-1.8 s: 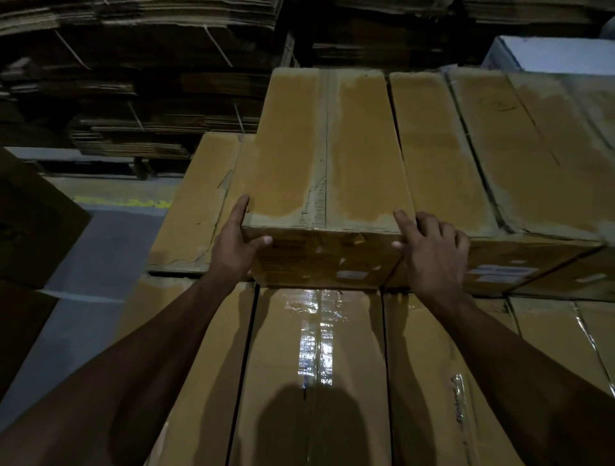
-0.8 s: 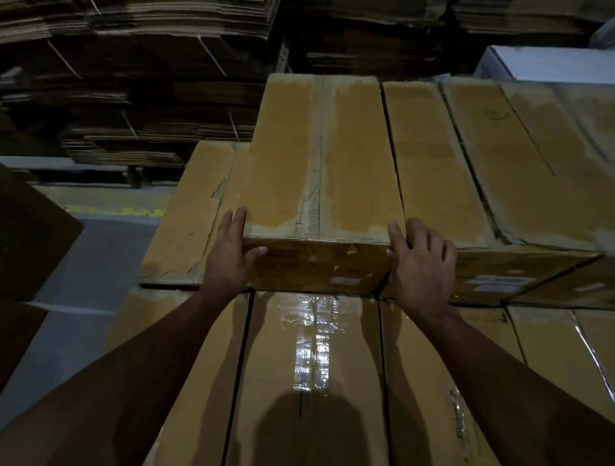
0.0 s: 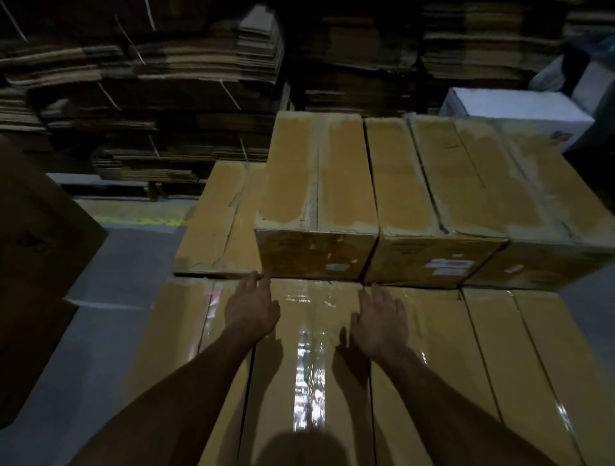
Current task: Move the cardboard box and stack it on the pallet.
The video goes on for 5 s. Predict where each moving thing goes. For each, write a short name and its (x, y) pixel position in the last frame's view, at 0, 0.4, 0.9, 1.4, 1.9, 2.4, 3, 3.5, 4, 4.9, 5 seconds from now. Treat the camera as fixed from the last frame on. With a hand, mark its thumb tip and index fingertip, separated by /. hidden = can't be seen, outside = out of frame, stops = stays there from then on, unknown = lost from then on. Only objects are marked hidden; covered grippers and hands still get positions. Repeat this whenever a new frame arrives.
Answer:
left hand: (277, 299)/(266, 273) outside outside unknown
right hand: (352, 310)/(361, 286) outside outside unknown

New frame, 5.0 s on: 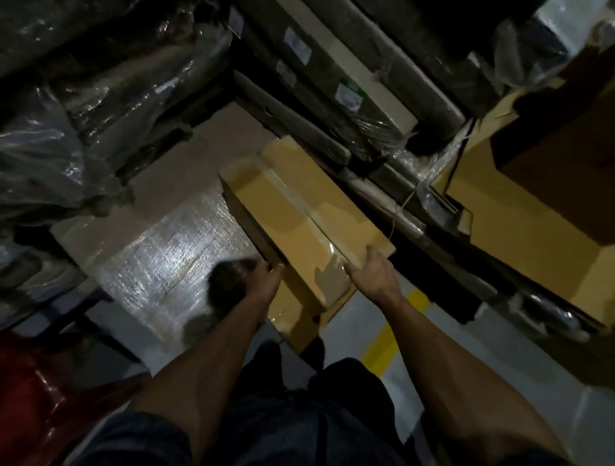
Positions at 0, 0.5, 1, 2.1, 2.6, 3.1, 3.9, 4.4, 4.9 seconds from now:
cardboard box with clear tape and pale patches: (303, 219) (303, 227) (301, 230) (420, 304) (586, 400) outside outside outside outside
left hand: (284, 266)/(275, 269) (296, 237)/(273, 245) (303, 240)/(278, 236) (409, 347)/(360, 277) outside/(603, 342) outside outside outside outside
right hand: (345, 261)/(371, 245) (351, 224)/(364, 203) (341, 219)/(346, 194) (491, 388)/(559, 346) outside outside outside outside outside

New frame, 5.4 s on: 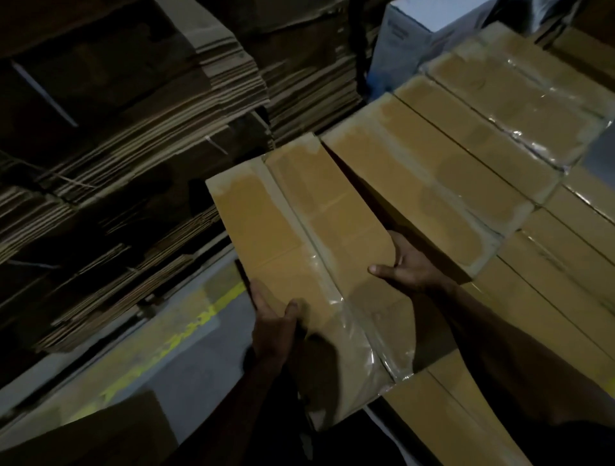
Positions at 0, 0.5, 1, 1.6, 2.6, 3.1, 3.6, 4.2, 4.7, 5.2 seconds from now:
cardboard box with clear tape and pale patches: (317, 264) (323, 260) (328, 254) (320, 250) (320, 250) (320, 250) (320, 250) (325, 251) (330, 246) (343, 239)
left hand: (295, 298)/(248, 279) (310, 296)/(272, 272) (318, 204)/(303, 189) (337, 147)/(320, 148) (338, 148)/(328, 136) (342, 149)/(330, 144) (340, 149)/(326, 138) (303, 171)/(289, 162) (298, 164)/(281, 167) (304, 162)/(290, 163)
right hand: (364, 267)/(379, 232) (390, 266)/(407, 247) (423, 269)/(458, 270) (451, 252)/(475, 281) (446, 246)/(467, 270) (448, 250)/(471, 273) (447, 250)/(476, 272) (412, 310)/(437, 355) (421, 297)/(438, 332) (434, 282)/(455, 316)

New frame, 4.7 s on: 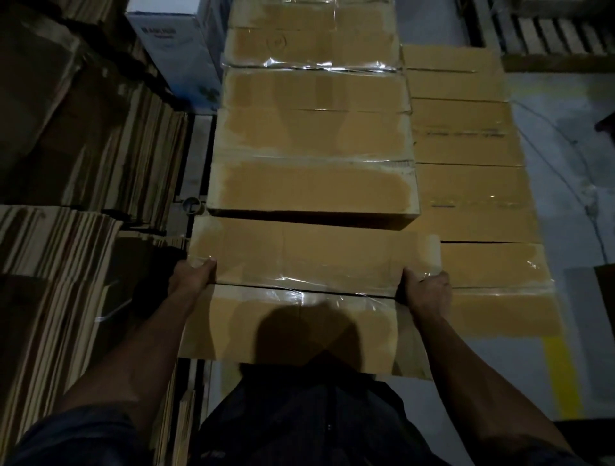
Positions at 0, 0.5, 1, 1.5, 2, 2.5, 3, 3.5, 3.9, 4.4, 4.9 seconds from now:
cardboard box with clear tape and pale patches: (306, 291) (308, 272) (309, 272) (308, 270) (306, 270) (321, 264) (337, 260) (341, 261) (336, 257) (338, 256) (336, 261)
left hand: (213, 257)/(198, 269) (214, 247)/(201, 256) (210, 252)/(199, 256) (211, 248)/(193, 254) (267, 266)/(249, 239) (420, 232)/(406, 204) (433, 225)/(410, 212) (436, 225)/(410, 208) (439, 223)/(411, 211) (437, 222)/(412, 207) (432, 223)/(408, 206)
right hand: (407, 269)/(438, 279) (403, 246)/(435, 253) (402, 245)/(433, 252) (401, 244)/(432, 250) (408, 284)/(434, 282) (415, 296)/(422, 295) (416, 302)/(431, 285) (419, 301)/(433, 285) (417, 300)/(424, 300) (421, 297)/(424, 298) (419, 303)/(426, 298)

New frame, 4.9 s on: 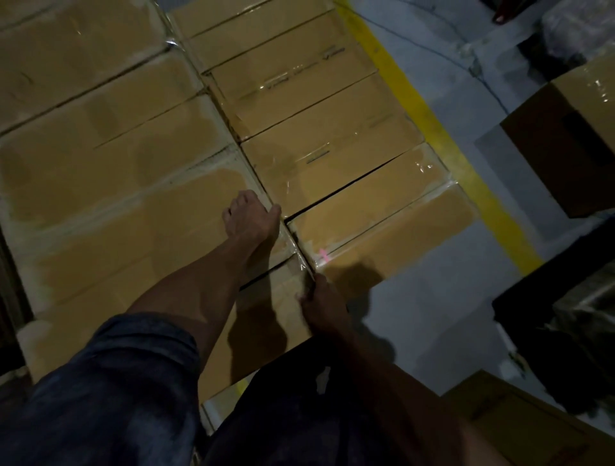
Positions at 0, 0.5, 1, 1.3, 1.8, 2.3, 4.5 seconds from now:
cardboard box with clear tape and pale patches: (173, 317) (341, 222) stops
taped cardboard box with black side mark: (572, 135) (572, 135) (572, 135) (572, 135) (572, 135) (572, 135) outside
left hand: (276, 203)/(250, 196) (343, 218)/(327, 200) (593, 181)/(575, 164) outside outside outside outside
right hand: (298, 294)/(310, 279) (416, 252)/(423, 248) outside outside outside outside (607, 125)/(589, 144)

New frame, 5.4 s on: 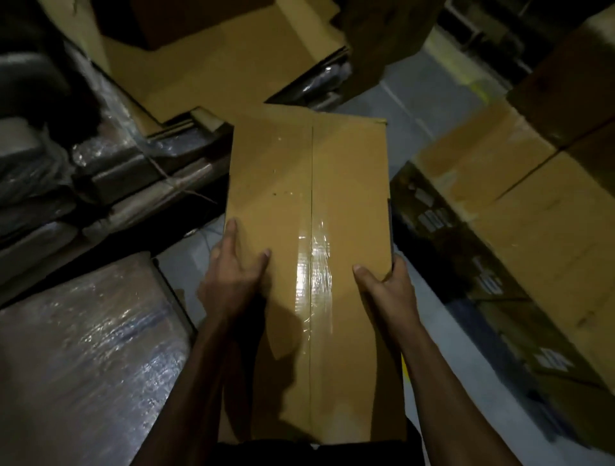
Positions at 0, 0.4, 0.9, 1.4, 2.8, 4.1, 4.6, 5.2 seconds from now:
taped cardboard box with black side mark: (310, 269) (447, 192) (545, 130) (548, 77) (565, 93) (555, 101) (557, 97) (553, 104)
left hand: (269, 248)/(229, 215) (403, 158)/(364, 109) (513, 83)/(485, 37) (548, 25)/(522, 6) (556, 68)/(543, 45) (517, 93)/(497, 94) (527, 82)/(498, 87) (526, 85)/(501, 87)
right hand: (355, 265)/(381, 251) (493, 207)/(560, 180) (596, 144)/outside (594, 90)/outside (589, 109)/outside (568, 131)/(579, 161) (570, 128)/(572, 155) (563, 136)/(571, 161)

